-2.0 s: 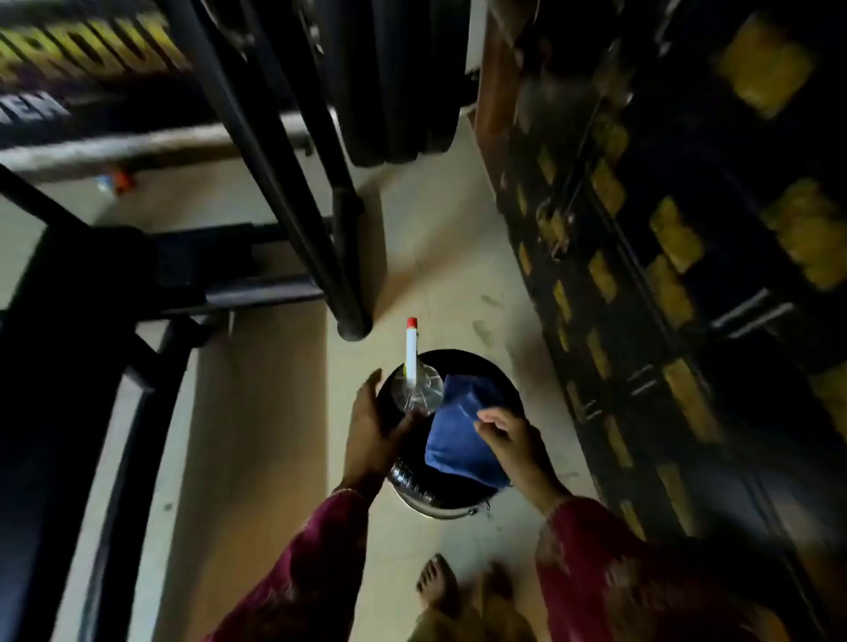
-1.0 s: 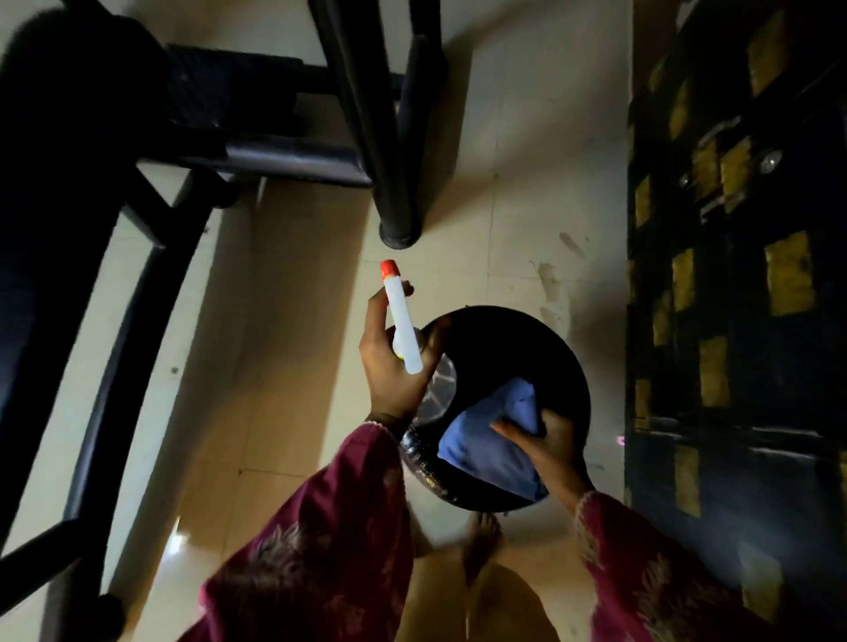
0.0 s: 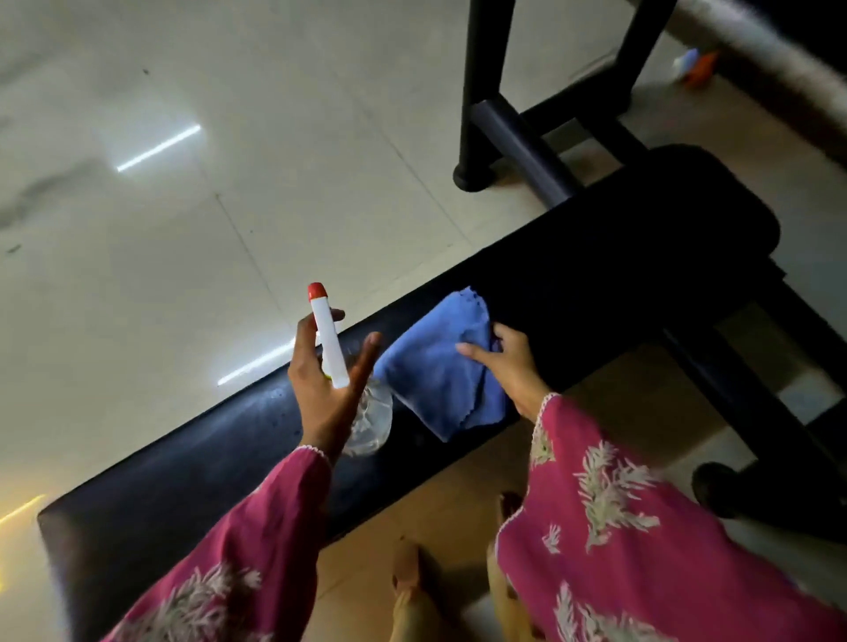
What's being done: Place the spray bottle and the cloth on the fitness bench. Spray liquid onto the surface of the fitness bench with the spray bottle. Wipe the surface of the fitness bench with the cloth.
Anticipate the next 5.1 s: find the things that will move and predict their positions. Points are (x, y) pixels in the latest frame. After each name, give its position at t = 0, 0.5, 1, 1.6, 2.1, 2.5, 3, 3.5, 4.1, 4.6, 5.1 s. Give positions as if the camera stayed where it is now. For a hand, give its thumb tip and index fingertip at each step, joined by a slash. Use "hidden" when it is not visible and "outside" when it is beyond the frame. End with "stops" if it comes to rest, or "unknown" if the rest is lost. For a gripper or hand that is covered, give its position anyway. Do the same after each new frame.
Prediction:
clear spray bottle with white and red trigger: (352, 392) (386, 367) (300, 518) outside (323, 564) (377, 443) (393, 340) (398, 345) stops
blue cloth: (443, 364) (477, 351) (490, 342) (490, 342) (490, 342) (490, 342) (496, 341) (508, 342) (446, 438) (168, 565) (155, 568)
left hand: (378, 329)/(345, 311) (400, 302)/(366, 295) (274, 440)/(241, 435) (187, 590)/(166, 550) (332, 489)/(326, 498) (383, 374)/(363, 372) (408, 281)/(366, 279) (461, 386)/(435, 381) (412, 430)/(413, 418) (93, 592)/(99, 586) (102, 543)/(70, 574)
right hand: (457, 348)/(466, 339) (495, 321)/(502, 316) (370, 475)/(361, 410) (304, 517)/(305, 443) (378, 475)/(369, 415) (493, 338)/(540, 298) (511, 322)/(521, 306) (526, 328)/(530, 324) (462, 426)/(458, 411) (198, 536)/(230, 472) (202, 502)/(220, 455)

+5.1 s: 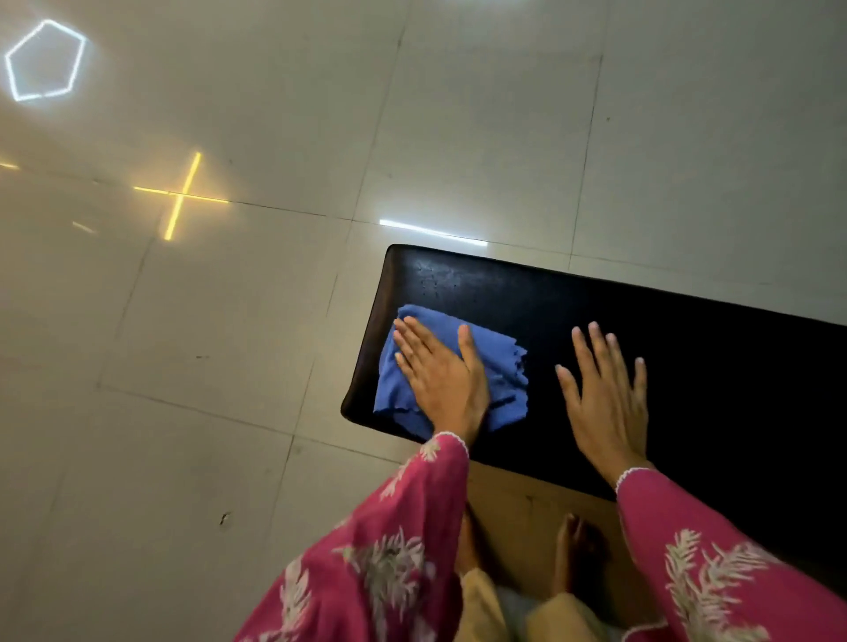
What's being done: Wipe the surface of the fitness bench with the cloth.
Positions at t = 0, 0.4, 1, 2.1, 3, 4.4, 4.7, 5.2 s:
blue cloth: (450, 373) (421, 303) (422, 329) (418, 336) (437, 335) (451, 341) (450, 370) (488, 380)
left hand: (460, 324)/(403, 321) (447, 255)/(389, 247) (479, 309)/(416, 270) (456, 286)/(402, 288) (495, 297)/(438, 284) (520, 321)/(463, 293) (512, 367)/(464, 331) (565, 350)/(498, 320)
right hand: (561, 366)/(579, 332) (575, 339)/(592, 305) (576, 338)/(592, 305) (572, 340)/(590, 303) (589, 340)/(602, 301) (629, 355)/(643, 318) (629, 355)/(644, 318) (641, 357)/(658, 316)

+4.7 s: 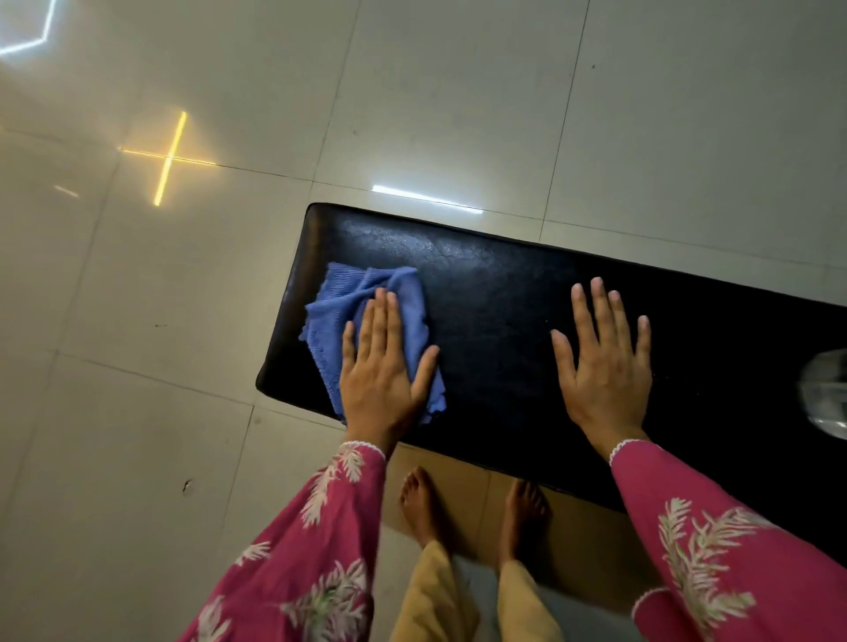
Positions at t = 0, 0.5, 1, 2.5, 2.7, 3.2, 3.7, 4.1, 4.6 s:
blue cloth: (373, 342) (410, 354) (461, 345) (490, 325) (449, 335) (514, 372) (529, 310) (515, 327) (535, 372)
left hand: (431, 339)/(385, 300) (482, 322)/(418, 288) (547, 364)/(525, 307) (559, 342)/(545, 291) (514, 323)/(482, 284) (590, 397)/(565, 347) (603, 296)/(579, 248) (585, 324)/(549, 278) (623, 392)/(584, 338)
right hand: (557, 328)/(582, 287) (570, 330)/(596, 285) (617, 350)/(654, 306) (623, 347)/(656, 306) (630, 353)/(668, 308) (683, 392)/(716, 353) stops

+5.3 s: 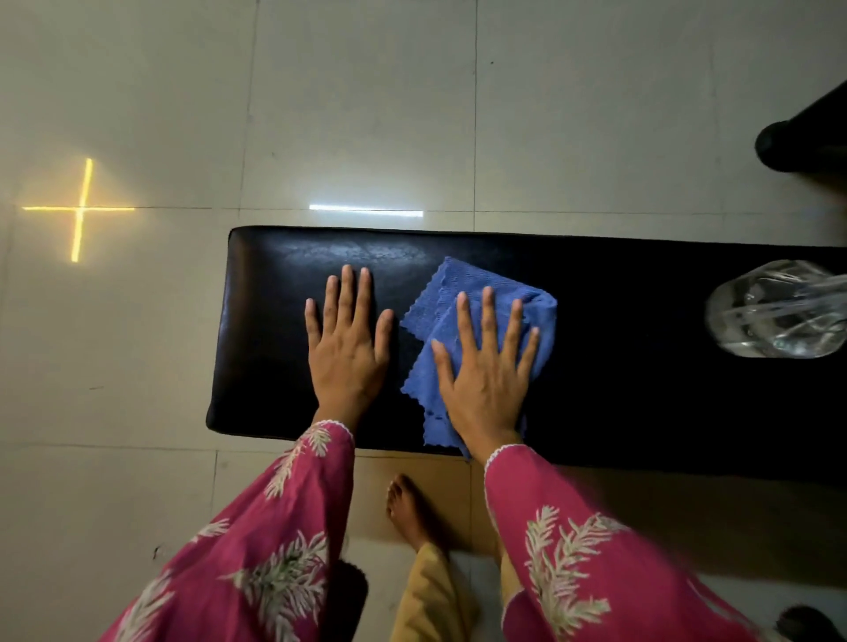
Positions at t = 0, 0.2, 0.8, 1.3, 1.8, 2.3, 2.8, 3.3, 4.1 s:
blue cloth: (476, 351) (536, 319) (627, 312) (616, 308) (616, 356) (636, 368) (618, 355) (600, 354) (617, 316)
left hand: (386, 312)/(357, 272) (391, 305)/(360, 267) (484, 293)/(441, 254) stops
right hand: (439, 337)/(469, 295) (504, 300)/(541, 260) (600, 291)/(633, 256) (590, 279)/(615, 240) (603, 364)/(614, 320) (610, 370)/(637, 323) (582, 333)/(605, 293) (571, 336)/(589, 292) (598, 287)/(633, 252)

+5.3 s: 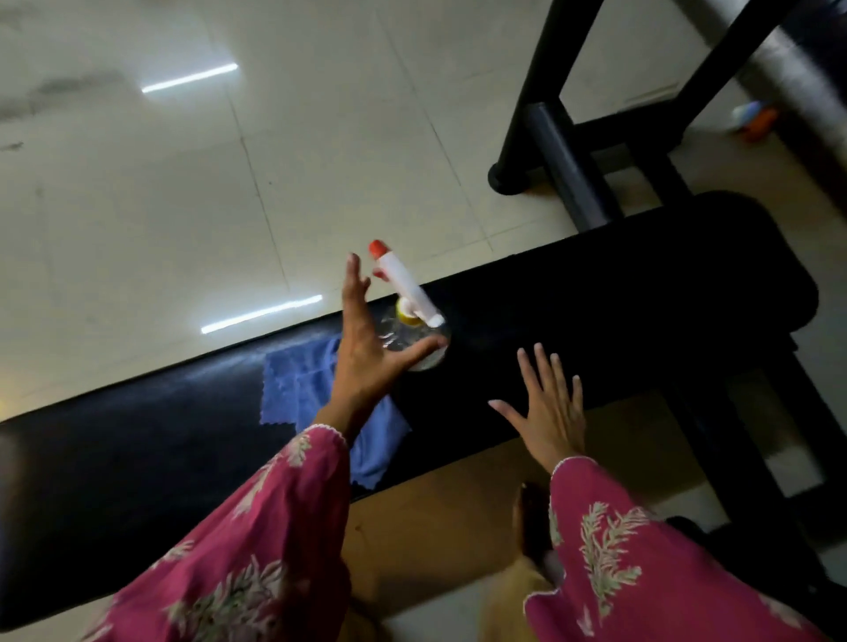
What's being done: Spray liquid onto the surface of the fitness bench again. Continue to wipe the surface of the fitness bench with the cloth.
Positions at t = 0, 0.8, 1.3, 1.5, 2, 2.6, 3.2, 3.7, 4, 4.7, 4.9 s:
clear spray bottle with white and red trigger: (412, 315) (476, 428) (523, 454) (586, 428) (684, 400) (294, 452) (34, 496) (44, 491) (34, 507) stops
blue cloth: (331, 405) (331, 405) (331, 405) (331, 405) (331, 405) (331, 405) (331, 405) (331, 405) (331, 405) (331, 401) (356, 399)
left hand: (445, 339)/(355, 257) (511, 346)/(519, 313) (571, 378)/(565, 342) (632, 352)/(621, 312) (740, 322)/(734, 326) (289, 379)/(260, 355) outside outside (6, 506)/outside (361, 367)/(308, 355) (416, 347)/(357, 344)
right hand: (493, 391)/(521, 353) (544, 404)/(565, 343) (626, 378)/(645, 331) (686, 363)/(698, 319) (726, 351)/(741, 312) (458, 398)/(457, 349) (209, 529)/(203, 459) (214, 534)/(206, 464) (188, 520)/(209, 467) (454, 385)/(464, 357) (546, 344)/(548, 313)

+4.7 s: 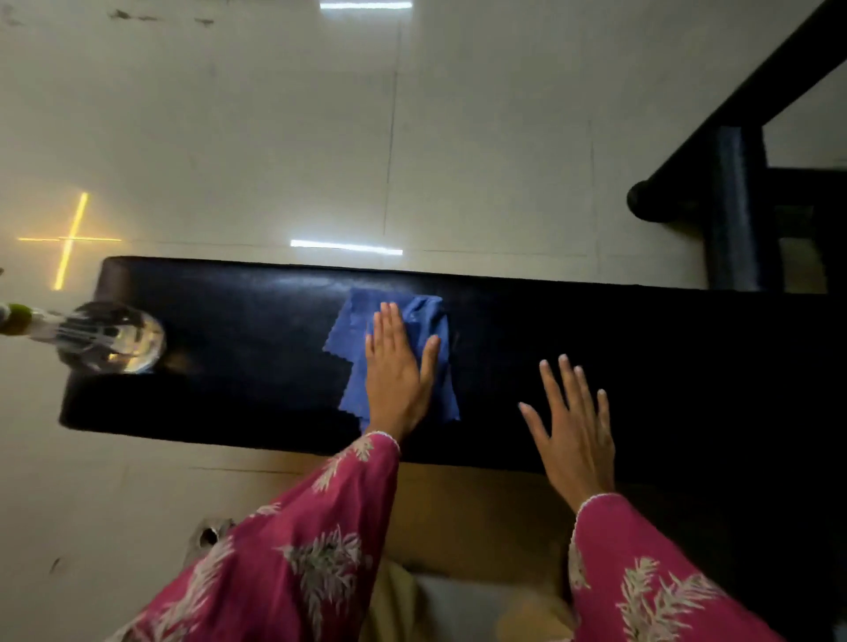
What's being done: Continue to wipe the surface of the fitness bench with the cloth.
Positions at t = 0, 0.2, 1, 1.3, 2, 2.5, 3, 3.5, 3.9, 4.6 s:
blue cloth: (393, 357) (416, 366) (507, 327) (507, 322) (565, 375) (588, 379) (590, 385) (608, 382) (554, 356) (595, 359)
left hand: (438, 337)/(390, 305) (498, 340)/(439, 313) (575, 299)/(525, 275) (571, 306)/(522, 270) (634, 374)/(588, 333) (637, 364)/(602, 331) (605, 371)/(601, 367) (607, 352)/(606, 341) (542, 300)/(520, 280) (695, 348)/(630, 319)
right hand: (524, 396)/(541, 371) (641, 396)/(654, 364) (704, 389)/(720, 354) (704, 388)/(717, 354) (704, 388)/(715, 354) (711, 393)/(719, 357) (711, 394)/(714, 361) (711, 394)/(719, 359) (709, 392)/(714, 359) (763, 394)/(767, 362)

